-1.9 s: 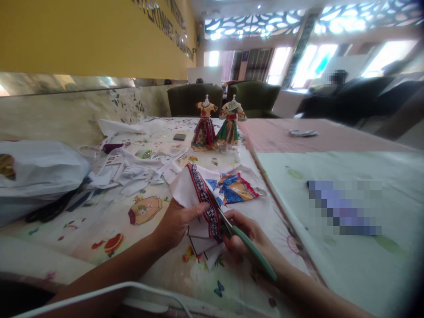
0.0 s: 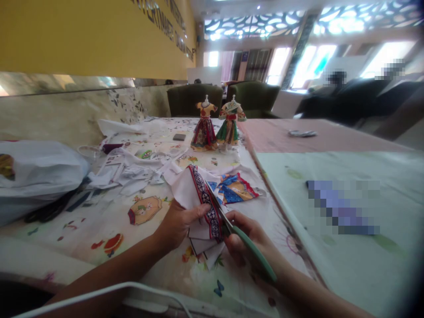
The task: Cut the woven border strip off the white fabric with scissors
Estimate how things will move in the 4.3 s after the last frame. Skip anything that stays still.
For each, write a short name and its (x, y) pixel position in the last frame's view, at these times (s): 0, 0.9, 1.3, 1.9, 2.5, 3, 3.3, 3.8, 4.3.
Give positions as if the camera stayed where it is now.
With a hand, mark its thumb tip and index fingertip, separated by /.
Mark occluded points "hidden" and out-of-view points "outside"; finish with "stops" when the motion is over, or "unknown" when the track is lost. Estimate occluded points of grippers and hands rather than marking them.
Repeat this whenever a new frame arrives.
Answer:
green-handled scissors: (233, 230) (234, 229) (234, 229) (233, 228) (234, 230) (234, 230) (236, 227) (233, 229) (236, 218)
white fabric with red and black patterned border: (202, 203) (203, 204) (203, 204) (204, 204) (204, 204) (203, 213) (202, 207) (198, 205) (203, 206)
left hand: (212, 204)/(205, 180) (211, 206)/(207, 183) (212, 205)/(208, 182) (212, 205)/(210, 186) (212, 206)/(209, 184) (190, 180)/(200, 184) (189, 178)/(194, 176) (192, 182)/(187, 170) (180, 172)/(184, 162)
right hand: (226, 235)/(221, 229) (229, 235)/(222, 229) (229, 236)/(222, 230) (229, 237)/(220, 226) (227, 235)/(222, 230) (222, 238)/(223, 230) (223, 235)/(228, 228) (219, 239)/(225, 231) (223, 221)/(229, 221)

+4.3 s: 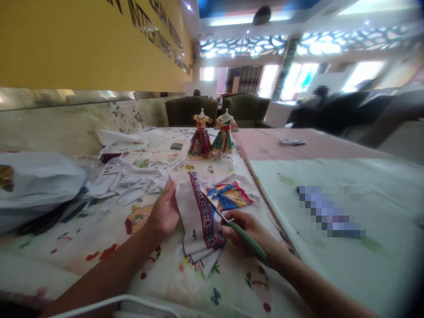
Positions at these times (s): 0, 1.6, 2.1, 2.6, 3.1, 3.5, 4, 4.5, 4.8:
right hand: (218, 227)/(225, 227) (228, 224)/(229, 230) (224, 225)/(227, 230) (223, 226)/(220, 231) (232, 227)/(221, 233) (232, 228)/(222, 235) (234, 231)/(221, 236) (230, 231)/(221, 237) (230, 232)/(220, 238)

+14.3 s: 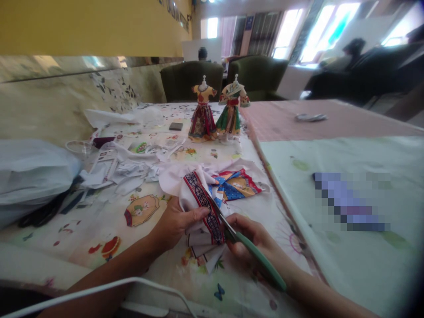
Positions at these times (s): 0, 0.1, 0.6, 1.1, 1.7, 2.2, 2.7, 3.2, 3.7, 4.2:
left hand: (210, 209)/(207, 202) (211, 208)/(206, 202) (209, 206)/(205, 198) (209, 207)/(205, 200) (205, 201)/(203, 194) (208, 205)/(205, 194) (208, 204)/(204, 196) (209, 206)/(207, 196) (210, 206)/(206, 195) (208, 202)/(205, 192)

